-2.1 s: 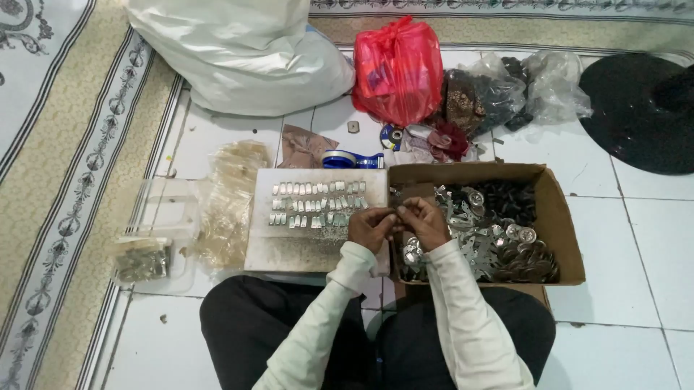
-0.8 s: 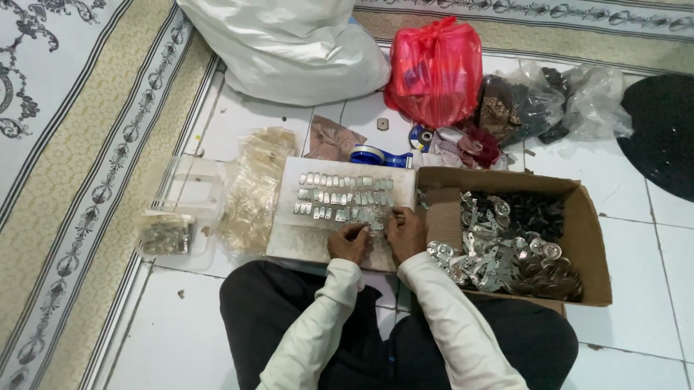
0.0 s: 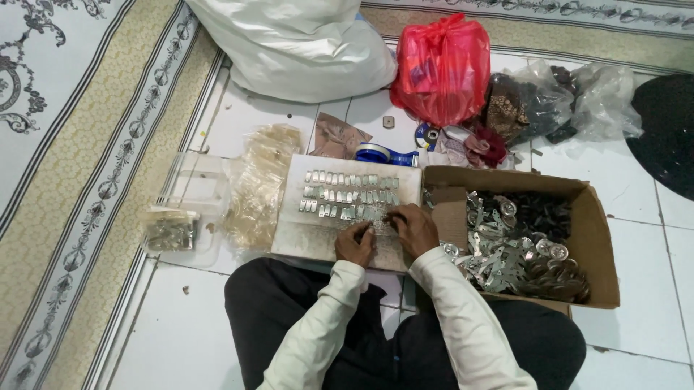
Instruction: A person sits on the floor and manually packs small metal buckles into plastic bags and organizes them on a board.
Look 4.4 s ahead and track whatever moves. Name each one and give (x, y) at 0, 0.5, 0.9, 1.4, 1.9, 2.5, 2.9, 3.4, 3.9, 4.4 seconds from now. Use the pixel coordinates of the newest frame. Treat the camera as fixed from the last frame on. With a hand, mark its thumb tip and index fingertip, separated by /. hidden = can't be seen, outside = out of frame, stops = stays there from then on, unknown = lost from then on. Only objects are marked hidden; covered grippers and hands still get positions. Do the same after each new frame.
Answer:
left hand: (372, 231)/(370, 224) (375, 231)/(372, 225) (376, 231)/(373, 226) (379, 230)/(376, 225) (374, 230)/(374, 225) (377, 230)/(375, 226) (381, 229)/(378, 224) (391, 226)/(387, 222) (389, 230)/(386, 227) (387, 232)/(388, 229)
right hand: (395, 218)/(390, 215) (404, 209)/(393, 198) (386, 225)/(388, 212) (386, 220)/(387, 207) (395, 226)/(397, 208) (393, 223)/(397, 204) (399, 223)/(399, 209) (392, 233)/(390, 215) (404, 228)/(402, 210) (403, 226)/(405, 210)

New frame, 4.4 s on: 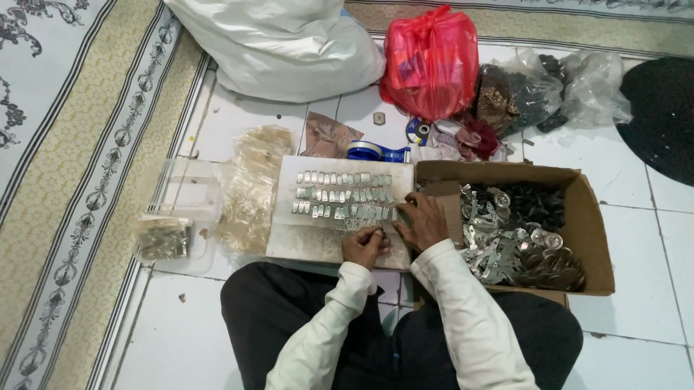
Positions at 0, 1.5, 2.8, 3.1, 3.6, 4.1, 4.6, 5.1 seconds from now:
small silver metal buckle: hidden hidden hidden hidden (453, 219) (446, 211) (446, 207) (442, 201)
left hand: (382, 232)/(383, 228) (438, 206)/(437, 199) (444, 204)/(449, 202) (447, 196)/(448, 195) (449, 222)/(449, 209) (447, 210)/(447, 201) (444, 206)/(447, 201) (436, 203)/(435, 200)
right hand: (398, 224)/(399, 208) (435, 237)/(433, 235) (435, 246)/(435, 243) (449, 228)/(446, 219) (462, 221)/(457, 208) (455, 225)/(457, 226) (456, 207)/(458, 203) (446, 208)/(450, 198)

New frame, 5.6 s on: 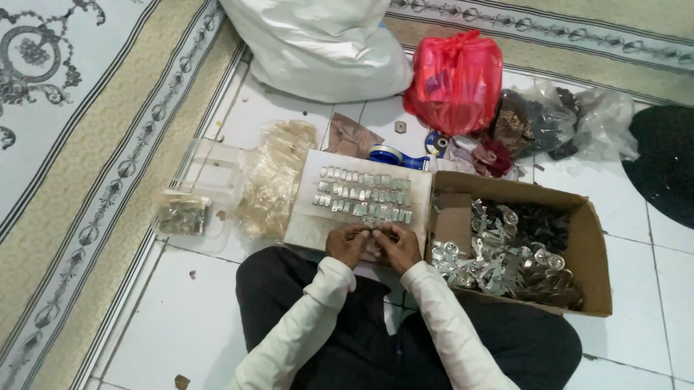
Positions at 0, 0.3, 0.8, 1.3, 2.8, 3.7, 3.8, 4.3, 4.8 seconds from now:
small silver metal buckle: (370, 225) (317, 217) (310, 215) (308, 212) (308, 214) (306, 214) (313, 216) (301, 212) (304, 216)
small silver metal buckle: hidden (333, 223) (319, 213) (313, 216) stops
left hand: (365, 231)/(367, 228) (316, 218)/(313, 211) (305, 211)/(307, 206) (305, 210)/(305, 204) (311, 223)/(303, 203) (314, 222)/(314, 206) (319, 225)/(322, 210) (302, 218)/(305, 204) (303, 220)/(306, 215)
right hand: (373, 232)/(376, 229) (332, 224)/(336, 221) (317, 217)/(316, 210) (323, 211)/(321, 206) (333, 229)/(335, 213) (335, 224)/(339, 208) (337, 223)/(343, 206) (328, 222)/(333, 210) (321, 225)/(328, 214)

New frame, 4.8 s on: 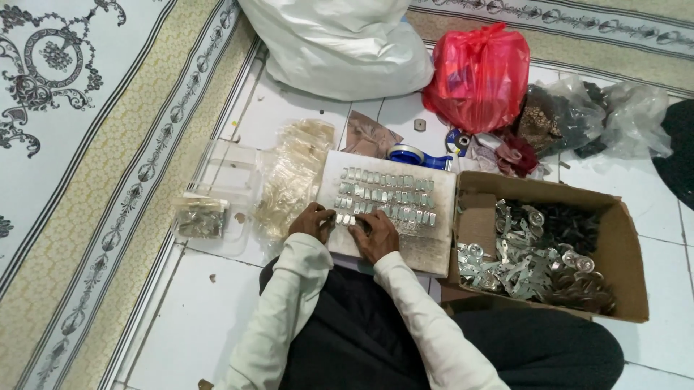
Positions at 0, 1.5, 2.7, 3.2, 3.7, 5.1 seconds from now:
small silver metal buckle: hidden hidden (467, 224) (368, 222) (361, 222) (361, 222)
left hand: (329, 224)/(332, 219) (457, 228)/(470, 214) (437, 227)/(432, 222) (350, 226)/(348, 221) (352, 224)/(349, 222) (396, 232)/(394, 226)
right hand: (350, 229)/(356, 217) (473, 249)/(472, 253) (478, 222)/(476, 224) (370, 227)/(372, 222) (373, 223)/(374, 223) (471, 235)/(465, 225)

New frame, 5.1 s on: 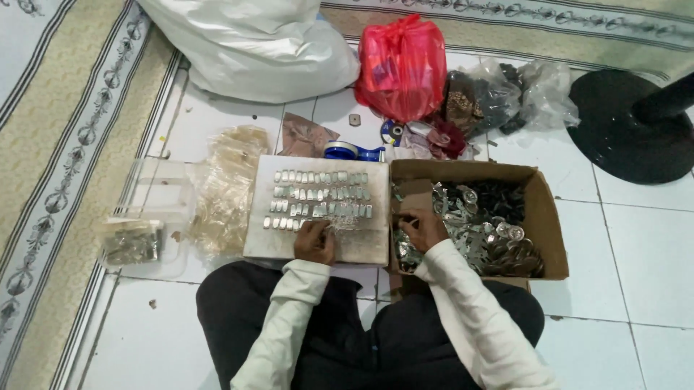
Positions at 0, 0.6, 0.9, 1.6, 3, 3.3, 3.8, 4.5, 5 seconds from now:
small silver metal buckle: hidden hidden (406, 222) (406, 211) (379, 223) (341, 223) (321, 222) stops
left hand: (332, 228)/(330, 223) (396, 220)/(409, 203) (401, 209)/(407, 202) (416, 209)/(412, 201) (384, 227)/(381, 222) (319, 231)/(314, 227) (314, 228)/(309, 224) (317, 231)/(315, 226) (409, 228)/(416, 214)
right hand: (404, 221)/(398, 211) (400, 230)/(403, 232) (410, 223)/(409, 224) (412, 214)/(415, 208) (385, 220)/(388, 214) (343, 233)/(341, 224) (325, 221)/(325, 213) (345, 221)/(345, 212) (412, 242)/(407, 227)

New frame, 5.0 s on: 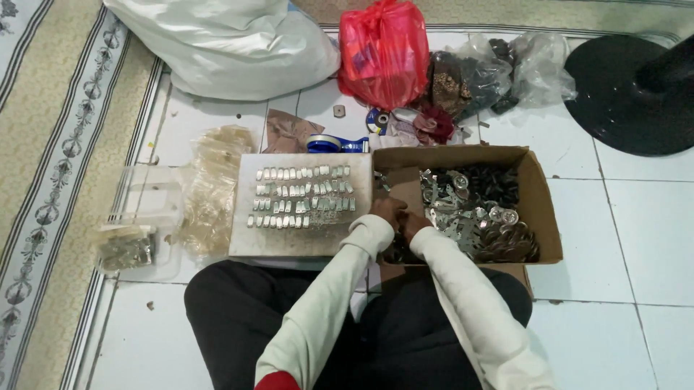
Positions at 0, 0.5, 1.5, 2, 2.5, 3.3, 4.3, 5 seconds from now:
small silver metal buckle: hidden hidden (371, 218) (315, 221) stops
left hand: (398, 222)/(406, 207) (388, 218)/(392, 214) (335, 234)/(335, 229) (312, 224)/(311, 221) (312, 233)/(308, 226) (393, 218)/(393, 220) (395, 184)/(398, 180) (407, 207)/(403, 198)
right hand: (405, 236)/(400, 220) (408, 233)/(406, 223) (370, 221)/(372, 213) (318, 225)/(316, 215) (318, 227)/(318, 216) (410, 229)/(405, 227) (405, 216)/(408, 212) (404, 211)/(410, 199)

